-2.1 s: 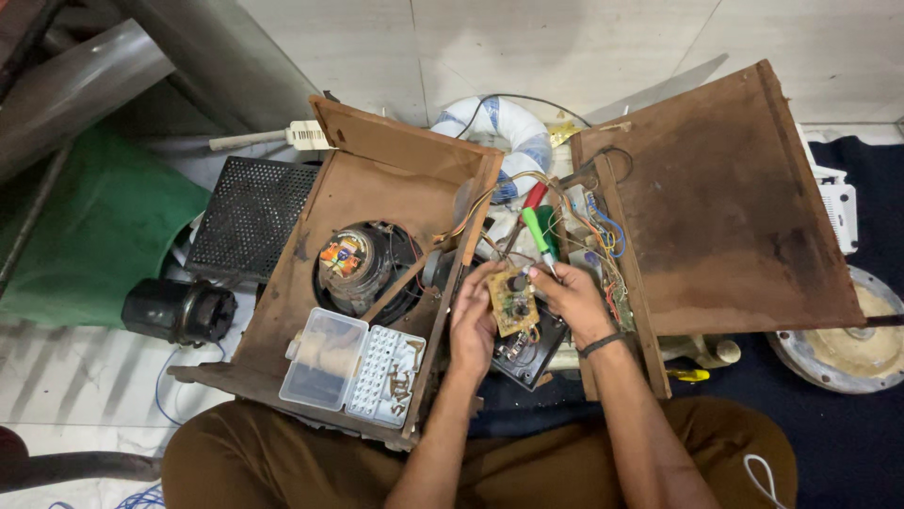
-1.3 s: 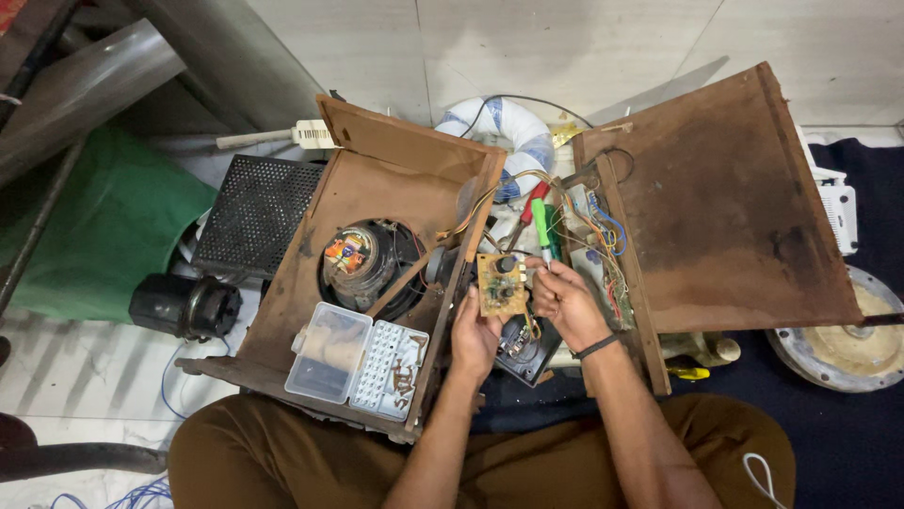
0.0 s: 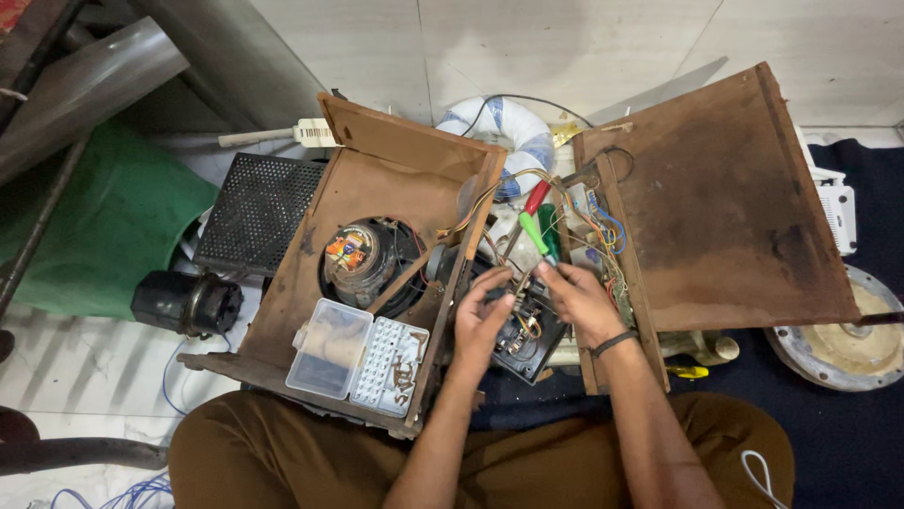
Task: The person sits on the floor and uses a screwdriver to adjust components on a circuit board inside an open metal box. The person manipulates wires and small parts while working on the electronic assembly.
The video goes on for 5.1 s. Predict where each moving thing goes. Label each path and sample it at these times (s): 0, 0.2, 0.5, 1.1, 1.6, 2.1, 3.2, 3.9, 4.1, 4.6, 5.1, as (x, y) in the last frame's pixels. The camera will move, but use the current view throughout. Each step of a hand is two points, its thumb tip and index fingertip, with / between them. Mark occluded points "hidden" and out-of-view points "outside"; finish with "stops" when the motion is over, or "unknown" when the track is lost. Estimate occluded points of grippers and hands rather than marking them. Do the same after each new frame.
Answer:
small green and tan circuit board: (518, 293) (522, 294) (521, 302) (534, 311) (551, 300) (541, 310) (529, 316) (527, 313) stops
light green screwdriver: (538, 240) (540, 242) (531, 259) (533, 257) (553, 243) (538, 247) (531, 254) (532, 247) (526, 253) (546, 247) (527, 266)
left hand: (510, 301)/(509, 277) (530, 312)/(513, 270) (533, 316)/(504, 262) (498, 302)/(488, 275) (503, 290)/(505, 275) (510, 298)/(498, 274) (489, 302)/(490, 274) (547, 365)/(499, 289) (542, 338)/(495, 282) (529, 335)/(494, 287) (532, 337)/(498, 288)
right hand: (543, 267)/(538, 280) (543, 272)/(539, 282) (539, 283)/(537, 292) (551, 285)/(537, 283) (565, 273)/(551, 277) (551, 278)/(539, 285) (535, 292)/(534, 288) (526, 288)/(523, 283) (521, 293)/(519, 286) (546, 282)/(546, 277) (541, 292)/(546, 294)

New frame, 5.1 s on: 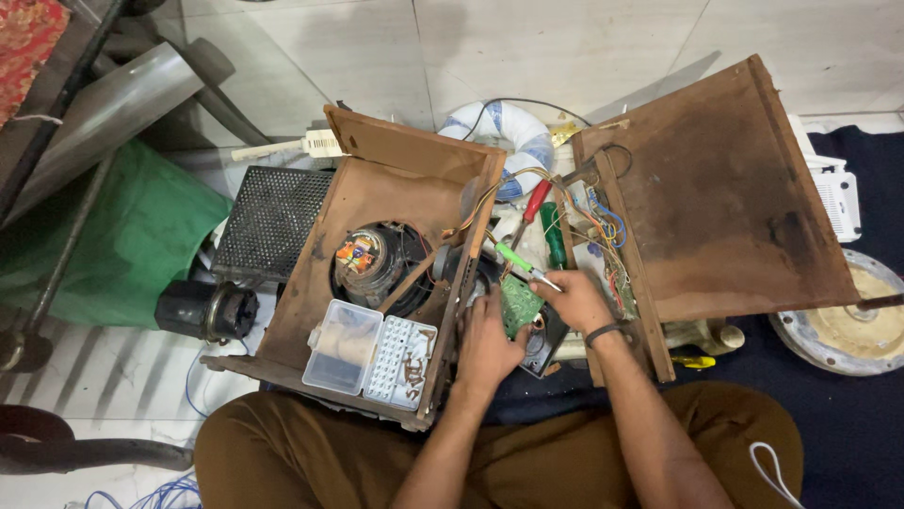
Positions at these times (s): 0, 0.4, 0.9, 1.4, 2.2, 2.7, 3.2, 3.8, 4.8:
small green and tan circuit board: (518, 303) (519, 307) (518, 304) (509, 289) (501, 278) (494, 270) (495, 265) (516, 278) (522, 291)
light green screwdriver: (520, 263) (515, 263) (530, 238) (513, 239) (552, 220) (528, 236) (529, 245) (536, 242) (539, 241)
left hand: (526, 331)/(491, 285) (495, 287)/(490, 271) (497, 292)/(495, 272) (495, 292)/(491, 272) (519, 296)/(481, 265) (470, 284)/(492, 285) (470, 285)/(489, 275) (498, 294)/(508, 274) (531, 310)/(511, 272)
right hand: (534, 288)/(540, 290) (529, 286)/(536, 288) (534, 270)/(532, 272) (523, 287)/(519, 265) (541, 260)/(539, 258) (533, 271)/(524, 268) (536, 282)/(536, 280) (531, 288)/(528, 276) (543, 279)/(533, 270)

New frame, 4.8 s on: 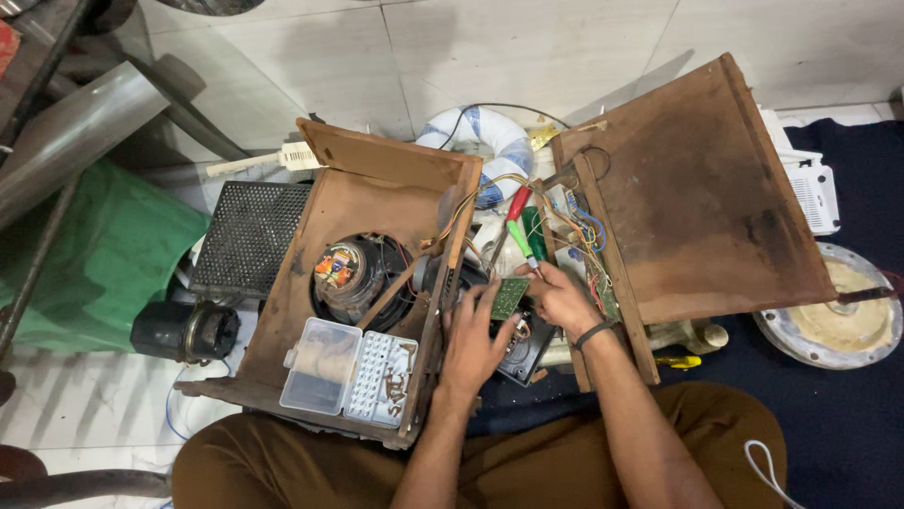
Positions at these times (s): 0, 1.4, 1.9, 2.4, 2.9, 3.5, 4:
small green and tan circuit board: (508, 298) (507, 306) (505, 302) (502, 303) (475, 293) (495, 303) (498, 307)
light green screwdriver: (524, 247) (507, 241) (515, 238) (515, 238) (519, 230) (498, 254) (501, 265)
left hand: (517, 318)/(496, 280) (487, 305)/(486, 284) (491, 309)/(480, 279) (529, 334)/(477, 275) (470, 314)/(472, 281) (489, 330)/(490, 277) (496, 336)/(496, 276)
right hand: (529, 285)/(520, 277) (512, 274)/(500, 282) (517, 270)/(522, 276) (520, 267)/(523, 269) (517, 273)/(528, 262) (515, 305)/(522, 293) (517, 302)/(525, 302)

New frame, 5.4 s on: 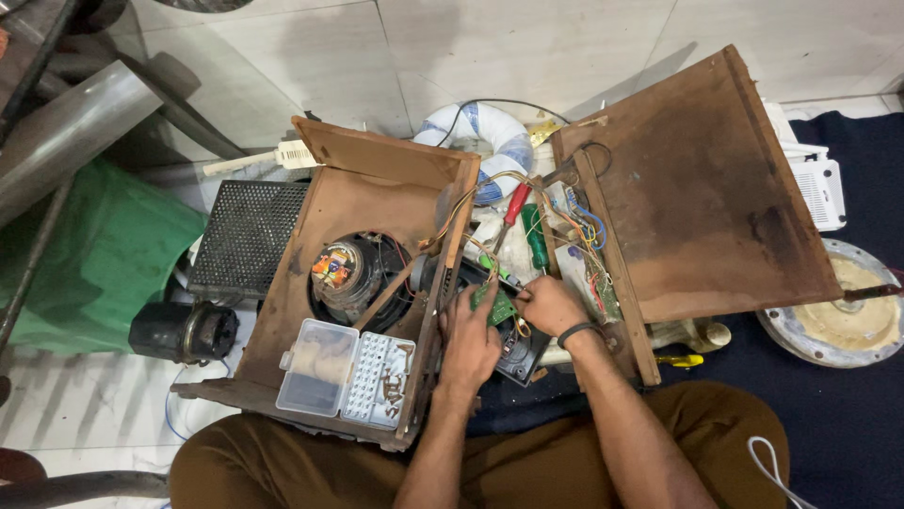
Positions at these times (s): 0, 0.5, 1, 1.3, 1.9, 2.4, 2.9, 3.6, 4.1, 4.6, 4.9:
light green screwdriver: (497, 270) (502, 267) (516, 271) (506, 274) stops
left hand: (487, 330)/(491, 282) (490, 326)/(494, 280) (499, 335)/(502, 283) (505, 336)/(498, 280) (520, 322)/(497, 281) (520, 321)/(492, 279) (525, 319)/(495, 279) (519, 330)/(480, 295) (511, 321)/(482, 296) (494, 317)/(482, 294) (487, 312)/(482, 299)
right hand: (515, 303)/(523, 299) (520, 305)/(523, 304) (532, 300)/(537, 302) (530, 299)/(536, 301) (528, 302)/(536, 306) (525, 297)/(539, 307) (523, 300)/(525, 304) (522, 300)/(522, 294) stops

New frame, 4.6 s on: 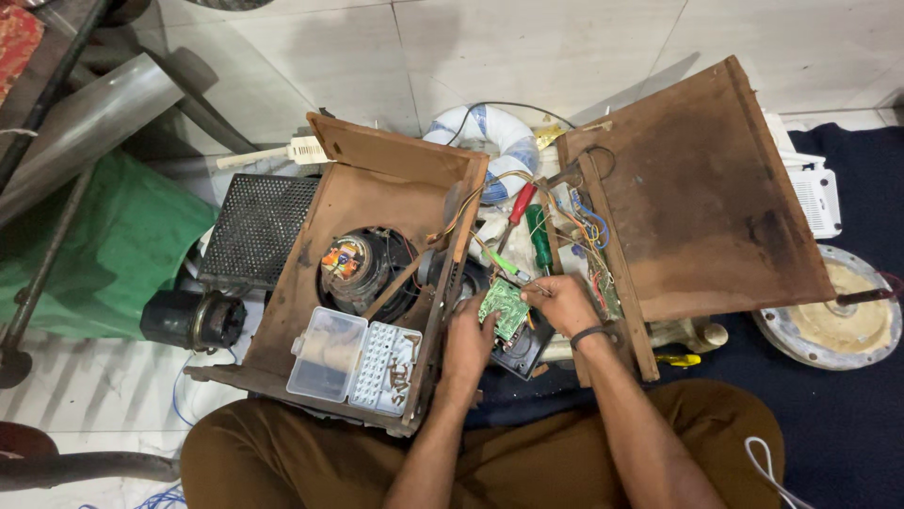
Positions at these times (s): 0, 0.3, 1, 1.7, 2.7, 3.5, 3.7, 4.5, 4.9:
left hand: (497, 313)/(486, 290) (490, 308)/(486, 295) (485, 309)/(481, 293) (490, 310)/(483, 296) (487, 305)/(482, 291) (517, 318)/(489, 276) stops

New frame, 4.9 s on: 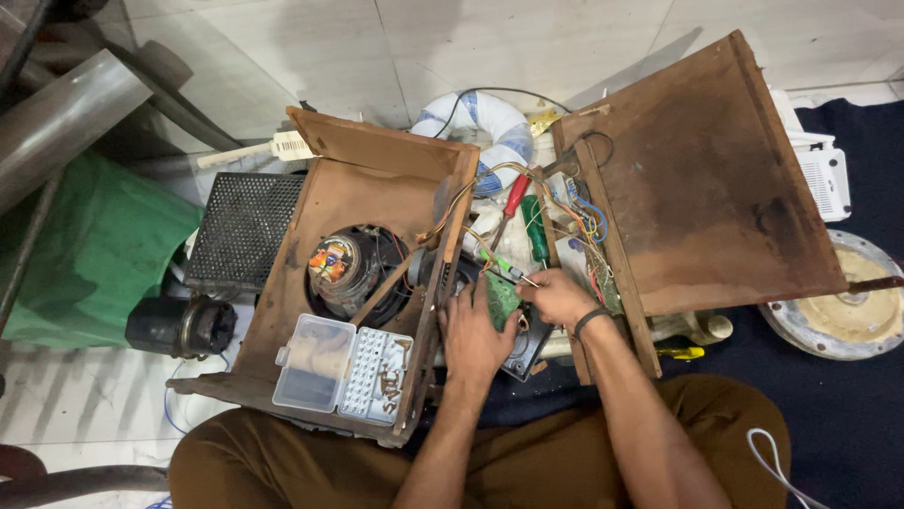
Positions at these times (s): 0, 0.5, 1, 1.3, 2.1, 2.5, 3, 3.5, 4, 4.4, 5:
light green screwdriver: (506, 266) (504, 263) (500, 261) (500, 260) (496, 254) (507, 231) (501, 245) (493, 252) (494, 250) (502, 248) (496, 253)
left hand: (518, 314)/(478, 274) (516, 317)/(479, 277) (517, 316)/(479, 274) (518, 319)/(478, 276) (521, 328)/(470, 271) (522, 322)/(480, 271) (506, 318)/(489, 267) (488, 304)/(487, 272) (486, 298)/(480, 268) (488, 292)/(489, 270) (482, 292)/(482, 271)
right hand: (518, 290)/(520, 299) (514, 285)/(513, 280) (513, 291)/(505, 287) (510, 290)/(504, 291) (516, 282)/(511, 283) (523, 266)/(515, 270) (517, 271)/(515, 284) (509, 282)/(509, 289) (510, 276)/(507, 280) (515, 270)/(511, 278) (513, 280)/(513, 285)

